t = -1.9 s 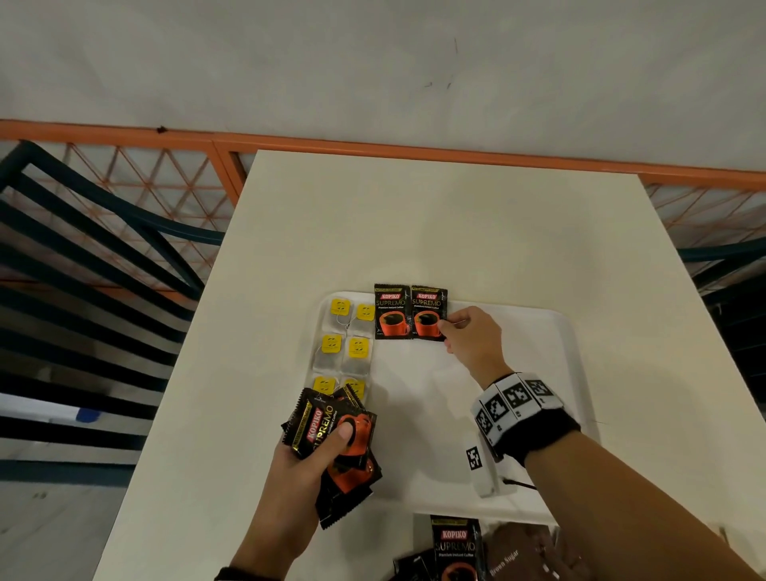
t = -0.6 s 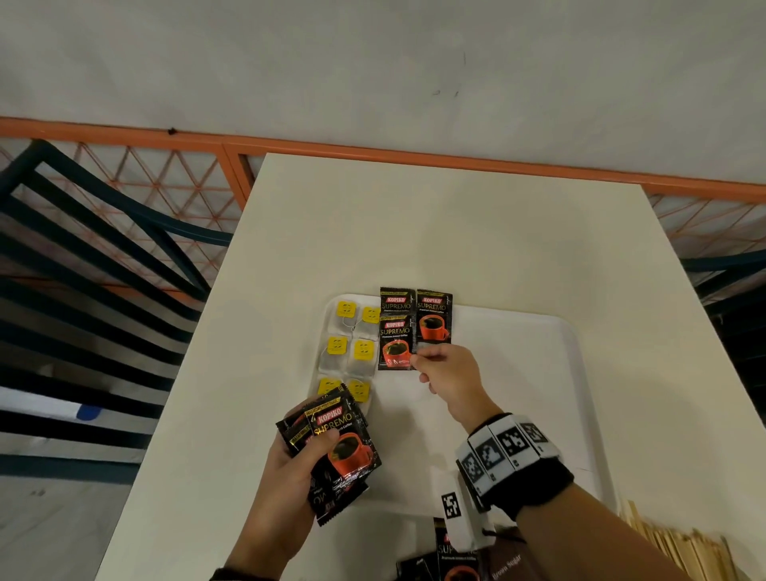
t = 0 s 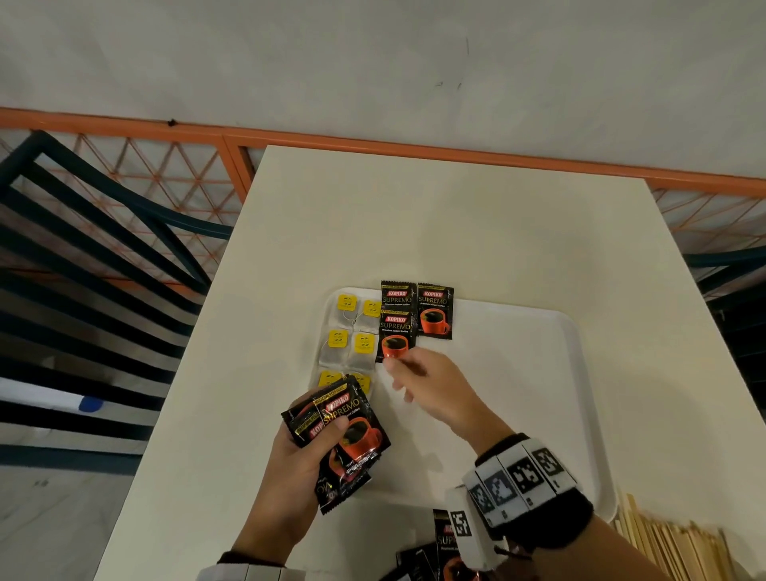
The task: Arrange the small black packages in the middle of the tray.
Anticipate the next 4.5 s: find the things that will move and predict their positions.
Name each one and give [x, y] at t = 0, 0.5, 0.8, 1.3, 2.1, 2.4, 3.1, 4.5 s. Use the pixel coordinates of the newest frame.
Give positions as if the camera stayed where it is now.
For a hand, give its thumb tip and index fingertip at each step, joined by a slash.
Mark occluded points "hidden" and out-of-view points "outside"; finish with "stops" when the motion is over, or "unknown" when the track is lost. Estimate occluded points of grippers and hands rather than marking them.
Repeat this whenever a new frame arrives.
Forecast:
black coffee sachet: [352, 425] [389, 377] [439, 341] [433, 341] stops
black coffee sachet: hidden [344, 451] [359, 443] [364, 442] [379, 419] [394, 388] [393, 373] [397, 370]
black coffee sachet: hidden hidden hidden hidden [322, 424] [314, 422] [328, 423] [426, 381]
black coffee sachet: [340, 486] [340, 492] [344, 495] [345, 496] [338, 489] [327, 487] [335, 490] [351, 505]
left hand: [347, 424]/[340, 389] [337, 428]/[340, 397] [346, 430]/[343, 397] [352, 434]/[348, 402] [336, 443]/[341, 406] [324, 442]/[323, 405] [335, 442]/[330, 408] [354, 441]/[354, 412]
right hand: [385, 359]/[389, 373] [407, 392]/[403, 392] [454, 352]/[453, 353] [448, 346]/[455, 347] [401, 424]/[396, 424] [412, 394]/[411, 393] [410, 377]/[415, 371] [441, 394]/[434, 382]

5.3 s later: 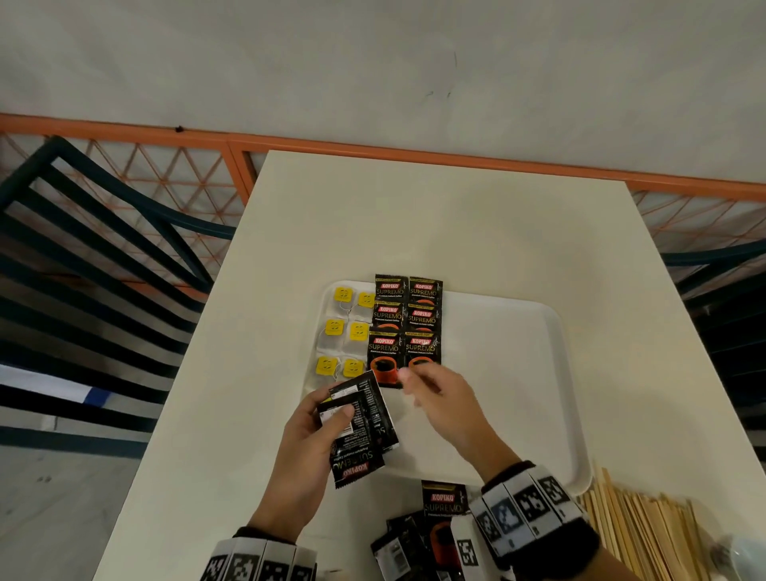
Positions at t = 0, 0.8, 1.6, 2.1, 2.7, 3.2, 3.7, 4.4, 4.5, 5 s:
black coffee sachet: [354, 458] [363, 394] [381, 376] [383, 377] [384, 367] stops
black coffee sachet: [365, 411] [431, 385] [421, 378] stops
bunch of black coffee sachets: [403, 546] [403, 546] [403, 546] [403, 546] outside outside outside [464, 464] [463, 467] [449, 473]
small bunch of black coffee sachets: hidden hidden hidden outside outside outside outside outside outside [375, 509]
black coffee sachet: [444, 522] [444, 522] [444, 522] [444, 522] [439, 534] outside [464, 559] [482, 507] [480, 510] [467, 526]
left hand: [351, 408]/[349, 385] [354, 393]/[374, 394] [386, 383]/[383, 364] [390, 404]/[388, 398] outside/[394, 515] outside/[368, 576] outside/[378, 549] outside outside outside/[388, 502]
right hand: [401, 370]/[398, 375] [450, 370]/[420, 382] [435, 379]/[453, 367] [444, 397]/[452, 390] [438, 566]/[421, 478] outside/[410, 501] outside/[412, 542] [475, 504]/[478, 465] [473, 507]/[476, 470] [461, 524]/[456, 476]

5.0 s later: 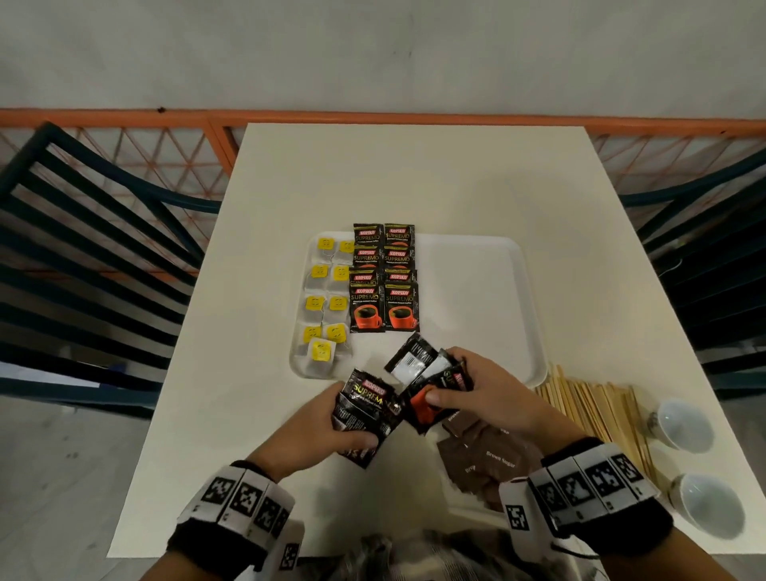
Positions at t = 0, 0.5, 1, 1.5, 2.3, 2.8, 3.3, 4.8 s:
bunch of black coffee sachets: [419, 365] [392, 371] [357, 385] [348, 387] [288, 369] [281, 366] [299, 363] [305, 361]
small bunch of black coffee sachets: [365, 414] [356, 417] [340, 405] hidden hidden hidden hidden hidden
black coffee sachet: [432, 398] [412, 396] [382, 400] [354, 413] [360, 336] [358, 320] [352, 301] [352, 301]
left hand: [380, 443]/[371, 395] [351, 402]/[361, 387] [342, 348]/[375, 352] [366, 388]/[387, 370] [296, 359]/[302, 338] [293, 358]/[297, 340] [311, 357]/[317, 340] [314, 356]/[318, 336]
right hand: [426, 395]/[424, 366] [404, 388]/[397, 371] [371, 397]/[369, 359] [345, 410]/[356, 331] [385, 355]/[374, 350] [383, 333]/[396, 319] [341, 329]/[344, 328] [409, 327]/[423, 317]

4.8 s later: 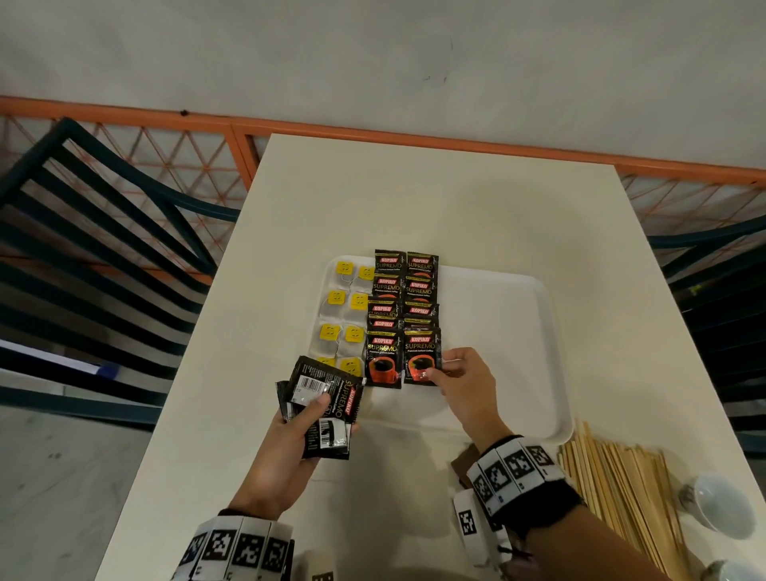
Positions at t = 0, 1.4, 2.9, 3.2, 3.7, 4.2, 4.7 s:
bunch of black coffee sachets: [322, 407] [320, 421] [345, 407] [346, 414] [340, 418] [341, 414] [349, 404]
black coffee sachet: [421, 357] [420, 342] stops
black coffee sachet: hidden hidden [405, 387] [378, 397] [415, 380] [419, 372] [424, 358]
left hand: [330, 397]/[334, 374] [334, 414]/[334, 370] [356, 402]/[363, 367] [366, 408]/[372, 378] [355, 413]/[363, 385] [355, 409]/[360, 392] [355, 394]/[370, 378]
right hand: [428, 367]/[445, 357] [403, 374]/[422, 356] [414, 372]/[418, 373] [380, 375]/[367, 383] [426, 383]/[431, 372] [431, 373]/[444, 366] [369, 413]/[378, 411]

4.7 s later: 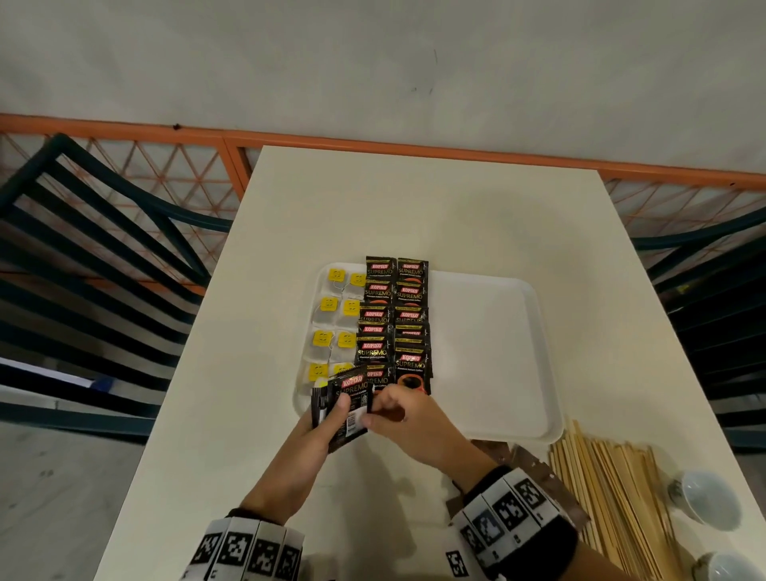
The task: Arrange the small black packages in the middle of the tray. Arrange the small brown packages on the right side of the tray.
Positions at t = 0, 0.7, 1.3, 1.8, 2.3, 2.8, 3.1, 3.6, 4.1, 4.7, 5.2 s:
bunch of black coffee sachets: [341, 407] [366, 395] hidden hidden hidden hidden hidden hidden hidden hidden hidden
black coffee sachet: hidden hidden [352, 391] [373, 398] [372, 395] [381, 400] stops
black coffee sachet: hidden hidden [415, 369] [415, 397] stops
stack of brown sugar packets: [493, 458] [493, 458] [493, 458] [493, 458] [493, 458] [493, 458] [548, 550] outside outside [626, 563] [511, 565]
loose bunch of brown sugar packets: hidden hidden hidden hidden hidden [505, 542] [505, 542] [497, 533] [518, 508] [507, 502] [507, 502]
left hand: [347, 397]/[362, 382] [372, 421]/[377, 362] [344, 400]/[337, 369] [362, 396]/[359, 393] [361, 392]/[363, 360] [410, 458]/[421, 448] [450, 481]/[456, 463] [493, 498]/[488, 441] [483, 442]/[493, 440] [479, 400]/[498, 403] [414, 440]/[424, 414]
right hand: [361, 416]/[370, 414] [362, 417]/[358, 389] [422, 374]/[413, 369] [419, 392]/[427, 383] [417, 391]/[433, 371] [489, 439]/[489, 432] [509, 518]/[524, 467] [527, 497]/[529, 472] [525, 455]/[521, 436] [474, 408]/[455, 377] [475, 566]/[444, 482]

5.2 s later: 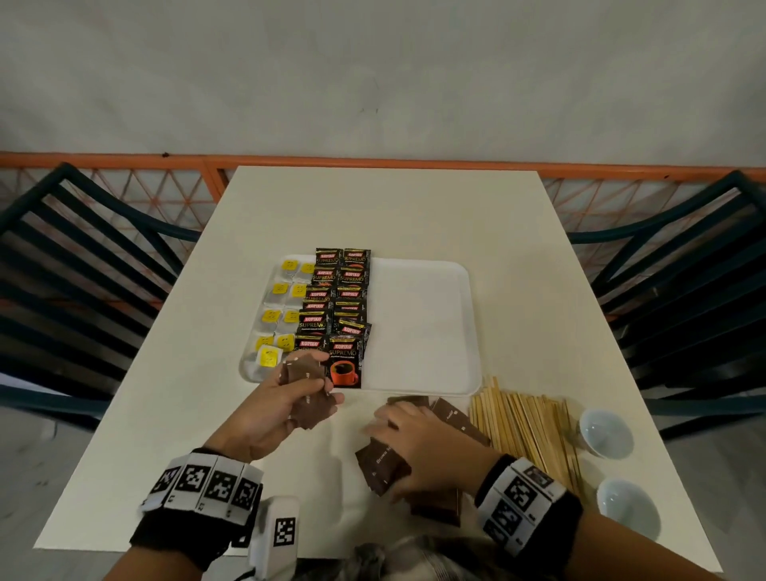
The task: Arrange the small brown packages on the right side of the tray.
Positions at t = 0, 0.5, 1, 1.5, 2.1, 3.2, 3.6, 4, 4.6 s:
stack of brown sugar packets: [309, 391] [311, 411] [318, 384] [307, 397] [307, 400] [232, 292] [266, 248] [288, 231] [299, 253]
brown sugar packet: [381, 464] [372, 414] [324, 380] hidden hidden hidden hidden hidden hidden
brown sugar packet: hidden hidden [413, 411] [405, 413] [396, 392] [326, 330] [392, 265] [389, 261] [380, 250]
left hand: [324, 378]/[332, 356] [319, 382]/[325, 372] [301, 348]/[346, 336] [319, 386]/[314, 367] [328, 396]/[316, 373] [296, 343]/[293, 320] [299, 305]/[295, 279] [310, 299]/[323, 298] [326, 314]/[327, 298]
right hand: [382, 492]/[361, 425] [373, 417]/[361, 396] [329, 392]/[315, 356] [394, 390]/[385, 383] [392, 386]/[387, 383] [341, 334]/[338, 333] [402, 269]/[405, 266] [397, 261]/[402, 257] [374, 254]/[381, 256]

